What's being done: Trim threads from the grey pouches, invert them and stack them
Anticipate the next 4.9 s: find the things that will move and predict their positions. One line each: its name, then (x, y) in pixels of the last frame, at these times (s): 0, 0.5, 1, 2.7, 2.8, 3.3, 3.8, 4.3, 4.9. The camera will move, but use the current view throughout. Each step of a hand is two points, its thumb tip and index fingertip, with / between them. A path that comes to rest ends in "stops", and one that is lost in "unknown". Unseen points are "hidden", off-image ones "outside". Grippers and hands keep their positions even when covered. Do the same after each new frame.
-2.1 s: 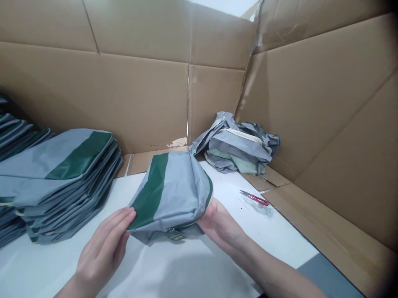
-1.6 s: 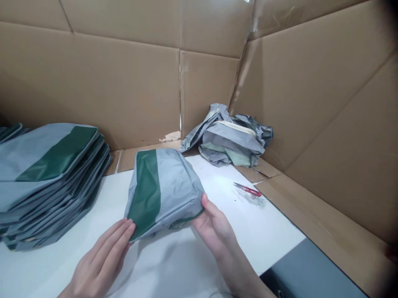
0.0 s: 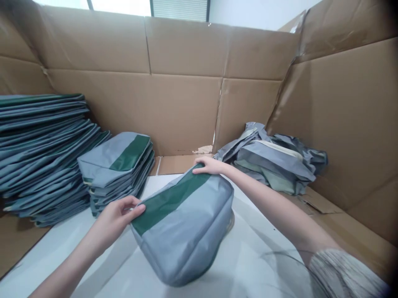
grey pouch with green stripe: (183, 223) (193, 216) (211, 220) (202, 227) (204, 228) (201, 234) (204, 236) (198, 233) (190, 212)
left hand: (148, 206)/(142, 212) (147, 212)/(151, 200) (158, 255)/(169, 239) unknown
right hand: (194, 167)/(195, 168) (230, 204)/(234, 197) (233, 257)/(232, 236) (231, 204)/(234, 201) (217, 209)/(222, 204) (218, 202)/(221, 198) (215, 192)/(216, 191) (214, 221)/(210, 205) (209, 234)/(211, 213)

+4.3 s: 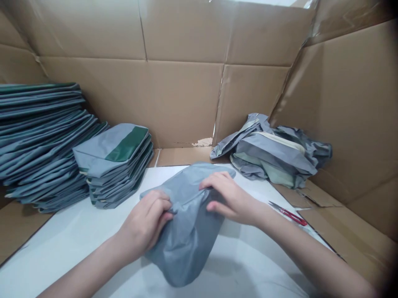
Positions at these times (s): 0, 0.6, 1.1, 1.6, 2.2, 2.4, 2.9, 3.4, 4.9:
grey pouch with green stripe: (187, 222) (181, 202) (184, 201) (185, 197) (187, 206) (195, 201) (196, 206) (198, 203) (191, 196)
left hand: (167, 214)/(171, 216) (188, 201)/(183, 209) (185, 219)/(172, 210) (181, 214)/(175, 212) (158, 206)/(167, 210) (157, 210)/(169, 196) (165, 214)/(163, 216) (165, 217)/(171, 207) (153, 203)/(143, 206)
right hand: (203, 211)/(201, 195) (198, 223)/(201, 203) (205, 208)/(205, 205) (201, 214)/(204, 208) (205, 204)/(203, 196) (199, 206)/(206, 207) (197, 214)/(205, 214) (193, 214)/(206, 213) (232, 195)/(236, 194)

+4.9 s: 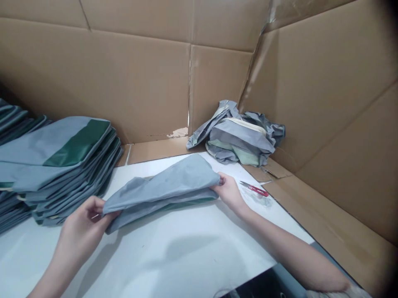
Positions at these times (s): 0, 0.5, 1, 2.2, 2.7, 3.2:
grey pouch with green stripe: (165, 192) (161, 195) (156, 182) (161, 205) (161, 207) (159, 219)
left hand: (119, 209)/(107, 215) (120, 203)/(120, 201) unknown
right hand: (207, 183)/(211, 182) (203, 179)/(207, 166) (190, 188)/(192, 181) (202, 213)/(216, 206) (191, 192)/(191, 189) (188, 196)/(188, 203)

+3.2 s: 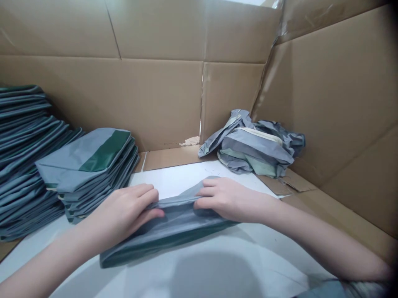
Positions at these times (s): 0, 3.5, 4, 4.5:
grey pouch with green stripe: (174, 225) (180, 203) (178, 207) (177, 210)
right hand: (202, 204)/(201, 211) (231, 181)/(223, 178) (248, 178)/(243, 169) (219, 201)/(214, 181)

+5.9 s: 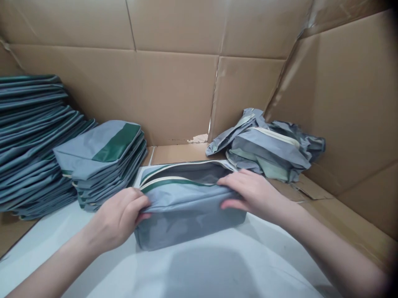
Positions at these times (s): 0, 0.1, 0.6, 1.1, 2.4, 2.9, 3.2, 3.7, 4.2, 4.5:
grey pouch with green stripe: (188, 205) (188, 207) (183, 220) (179, 230) (181, 234) (188, 233) (190, 234) (199, 233) (194, 227) (193, 228)
left hand: (143, 208)/(146, 202) (142, 210)/(145, 204) (168, 222)/(163, 220) (132, 197)/(140, 182) unknown
right hand: (224, 203)/(224, 189) (224, 202)/(235, 202) (208, 222)/(225, 221) (216, 195)/(220, 190) (246, 199)/(249, 201) (262, 212)/(248, 191) (261, 202)/(250, 189) (259, 201)/(249, 191) (259, 195)/(252, 188) (260, 194)/(253, 189)

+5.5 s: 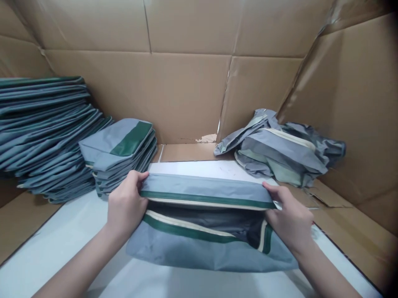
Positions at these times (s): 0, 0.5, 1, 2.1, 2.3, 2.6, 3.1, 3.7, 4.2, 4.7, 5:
grey pouch with green stripe: (208, 223) (209, 220) (210, 217) (199, 218) (196, 226) (190, 235) (201, 246) (192, 228) (210, 203) (201, 197) (196, 198)
left hand: (139, 189)/(145, 177) (139, 188)/(150, 178) (143, 184)/(149, 167) (143, 190)/(149, 174) (150, 201)/(153, 174) (166, 196)/(165, 190) (183, 204)/(175, 202) (157, 191)/(148, 198) (143, 207)/(145, 213) (141, 186)/(135, 185) (142, 200)/(140, 185)
right hand: (273, 204)/(262, 186) (272, 199)/(260, 181) (271, 197)/(256, 177) (265, 193)/(248, 172) (251, 209)/(246, 176) (242, 191)/(238, 183) (212, 209)/(217, 198) (236, 196)/(251, 202) (230, 179)/(230, 170) unknown

